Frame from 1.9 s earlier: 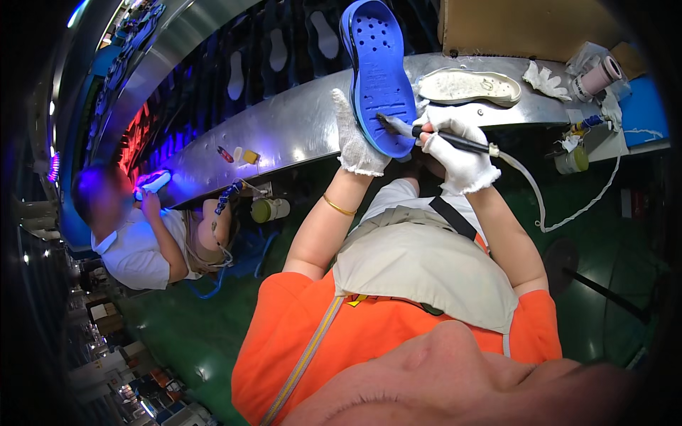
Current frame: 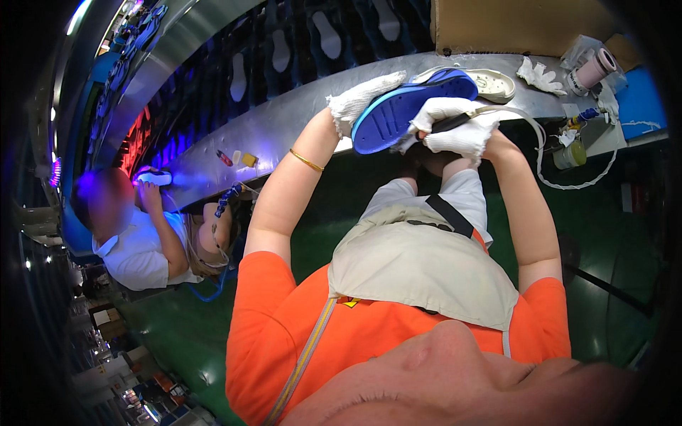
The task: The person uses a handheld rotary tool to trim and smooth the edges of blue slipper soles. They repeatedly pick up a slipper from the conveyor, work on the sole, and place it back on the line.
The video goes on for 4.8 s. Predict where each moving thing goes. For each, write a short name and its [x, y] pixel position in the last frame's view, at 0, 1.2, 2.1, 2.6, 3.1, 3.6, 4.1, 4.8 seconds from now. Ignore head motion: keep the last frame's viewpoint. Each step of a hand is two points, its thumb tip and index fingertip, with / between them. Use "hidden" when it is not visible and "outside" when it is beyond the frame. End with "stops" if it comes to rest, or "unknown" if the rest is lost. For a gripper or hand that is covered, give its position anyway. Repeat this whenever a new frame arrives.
black handheld tool with hose: [448, 125] [430, 123] [434, 79] [447, 113] [478, 92] [462, 92] [461, 100] [451, 99]
blue slipper sole: [410, 106] [380, 88] [394, 100] [359, 72] hidden hidden hidden hidden
blue slipper sole: hidden hidden hidden hidden outside [151, 17] [156, 25] [237, 153]
left hand: [400, 75]/[419, 95] [367, 94]/[391, 83] [354, 90]/[399, 82] [322, 59]/[366, 55] outside [174, 15]/[158, 21] [184, 23]/[162, 32] [224, 128]/[267, 86]
right hand: [430, 142]/[423, 134] [412, 124]/[410, 119] [423, 84]/[424, 75] [442, 111]/[434, 105] [464, 94]/[470, 88] [452, 101]/[454, 90] [453, 108]/[453, 96] [449, 107]/[449, 91]

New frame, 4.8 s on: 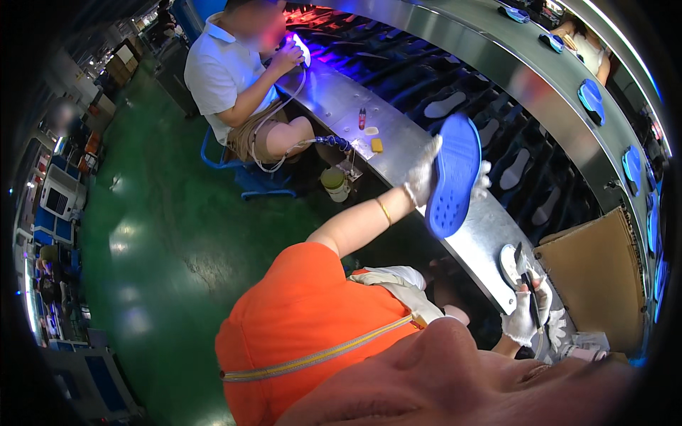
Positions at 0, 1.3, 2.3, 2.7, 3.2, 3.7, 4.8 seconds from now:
black handheld tool with hose: [529, 288] [517, 283] [490, 287] [477, 297] [479, 301] [485, 283] [488, 273]
blue slipper sole: [454, 176] [491, 276] [488, 267] [485, 266] [489, 260] [508, 210] [514, 223]
left hand: [437, 133]/[481, 155] [484, 221]/[504, 249] [480, 217]/[498, 246] [483, 213]/[497, 246] [472, 222]/[487, 260] [462, 171]/[513, 204] [521, 193]/[514, 222]
right hand: [522, 289]/[533, 283] [506, 273]/[513, 272] [484, 277]/[495, 272] [469, 290]/[478, 290] [473, 292]/[478, 292] [476, 273]/[482, 274] [474, 271]/[478, 265]

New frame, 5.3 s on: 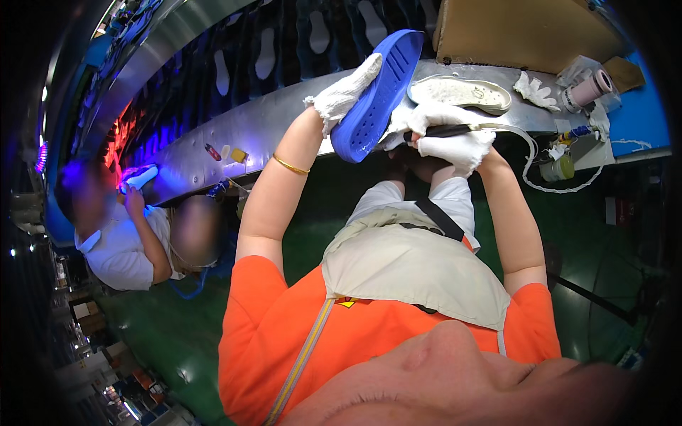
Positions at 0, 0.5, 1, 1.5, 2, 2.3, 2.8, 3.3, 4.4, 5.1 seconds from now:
black handheld tool with hose: [432, 133] [451, 112] [446, 103] [429, 133] [426, 145] [424, 153] [425, 155] [433, 145] [424, 140] [455, 127]
blue slipper sole: [378, 96] [320, 74] [394, 135] [390, 127] [370, 111] [367, 104] [380, 83] [381, 76] [417, 99] [416, 116]
left hand: [378, 58]/[396, 85] [267, 57]/[330, 40] [366, 108]/[404, 106] [355, 98]/[395, 93] [332, 92]/[375, 82] [324, 86]/[368, 76] [344, 93]/[387, 80] [354, 82]/[390, 68] [387, 72]/[414, 87] [402, 85]/[421, 106]
right hand: [420, 143]/[419, 135] [435, 122]/[432, 110] [429, 106]/[430, 96] [413, 136]/[414, 122] [409, 151]/[408, 142] [406, 155]/[406, 146] [413, 153]/[413, 146] [416, 153]/[416, 147] [415, 155]/[407, 144] [445, 145]/[439, 132]

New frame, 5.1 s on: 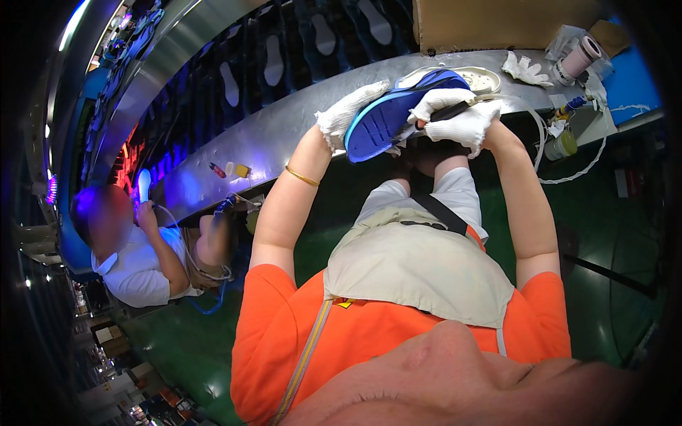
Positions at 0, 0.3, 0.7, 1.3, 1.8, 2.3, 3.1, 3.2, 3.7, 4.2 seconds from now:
black handheld tool with hose: [439, 116] [433, 122] [418, 127] [433, 93] [423, 96] [435, 117] [467, 107] [464, 107] [441, 116] [457, 123]
blue slipper sole: [402, 112] [385, 92] [372, 94] [391, 105] [388, 105] [363, 89] hidden hidden hidden hidden
blue slipper sole: hidden hidden hidden hidden hidden hidden [153, 21] [155, 24] [164, 24] [204, 44]
left hand: [382, 84]/[405, 101] [345, 79]/[385, 78] [336, 97]/[373, 86] [358, 104]/[393, 89] [350, 103]/[395, 94] [320, 89]/[367, 81] outside outside [160, 35]/[144, 47] [192, 40]/[209, 26]
right hand: [431, 135]/[424, 124] [424, 133]/[420, 124] [403, 142]/[400, 134] [412, 94]/[411, 87] [414, 99]/[412, 88] [425, 112]/[417, 107] [455, 115]/[459, 105] [452, 115]/[455, 105] [433, 126]/[435, 114] [446, 127]/[449, 117]

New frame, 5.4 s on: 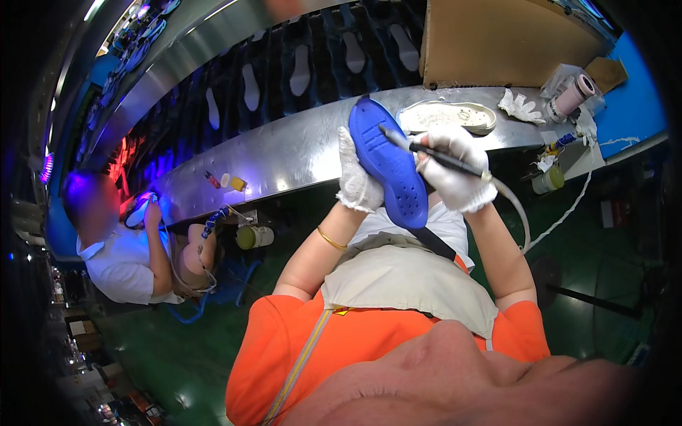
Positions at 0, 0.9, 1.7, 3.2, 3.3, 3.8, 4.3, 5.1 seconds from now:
black handheld tool with hose: [435, 154] [414, 184] [415, 186] [418, 166] [416, 156] [420, 147] [429, 146] [435, 148]
blue slipper sole: [390, 162] [384, 170] [370, 136] [371, 120] [371, 121] [365, 121] [342, 138] [392, 157]
left hand: [329, 131]/[386, 117] [340, 132]/[387, 130] [324, 134]/[394, 125] [360, 89]/[385, 108] [361, 88]/[385, 108] [357, 85]/[380, 99] [311, 117]/[356, 116] [354, 124]/[394, 121]
right hand: [422, 158]/[422, 144] [404, 187]/[404, 175] [402, 188]/[407, 181] [406, 181]/[404, 173] [406, 169]/[402, 160] [413, 159]/[409, 150] [418, 155]/[417, 139] [420, 152]/[422, 140]

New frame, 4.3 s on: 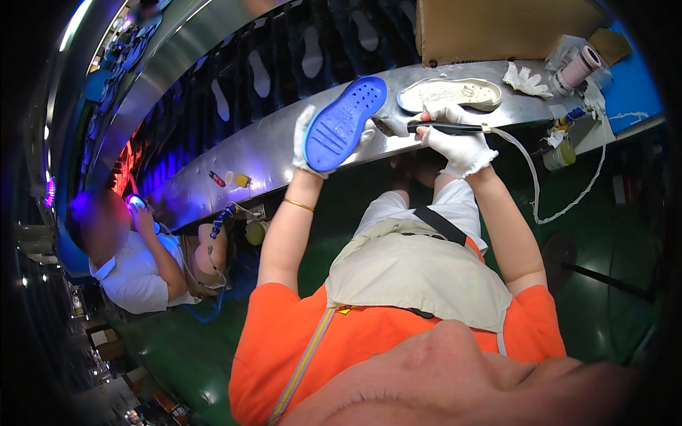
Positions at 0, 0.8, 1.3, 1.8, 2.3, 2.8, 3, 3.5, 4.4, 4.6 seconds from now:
black handheld tool with hose: [433, 127] [438, 129] [416, 166] [427, 152] [424, 151] [421, 161] [425, 167] [420, 152] [468, 128] [437, 133]
blue slipper sole: [343, 124] [394, 140] [374, 120] [380, 102] [366, 92] [370, 88] [367, 88] [400, 104] [404, 125] [398, 101]
left hand: [310, 105]/[355, 101] [353, 109]/[394, 103] [332, 99]/[379, 90] [333, 110]/[382, 93] [348, 103]/[375, 88] [322, 90]/[368, 78] [321, 86]/[368, 76] [369, 80]/[404, 90] [391, 91]/[412, 107] [363, 79]/[407, 86]
right hand: [421, 136]/[419, 120] [423, 134]/[424, 121] [404, 167]/[404, 159] [408, 158]/[409, 149] [407, 157]/[406, 150] [405, 170]/[402, 159] [413, 177]/[410, 165] [411, 170]/[402, 160] [463, 152]/[456, 140] [427, 142]/[424, 137]

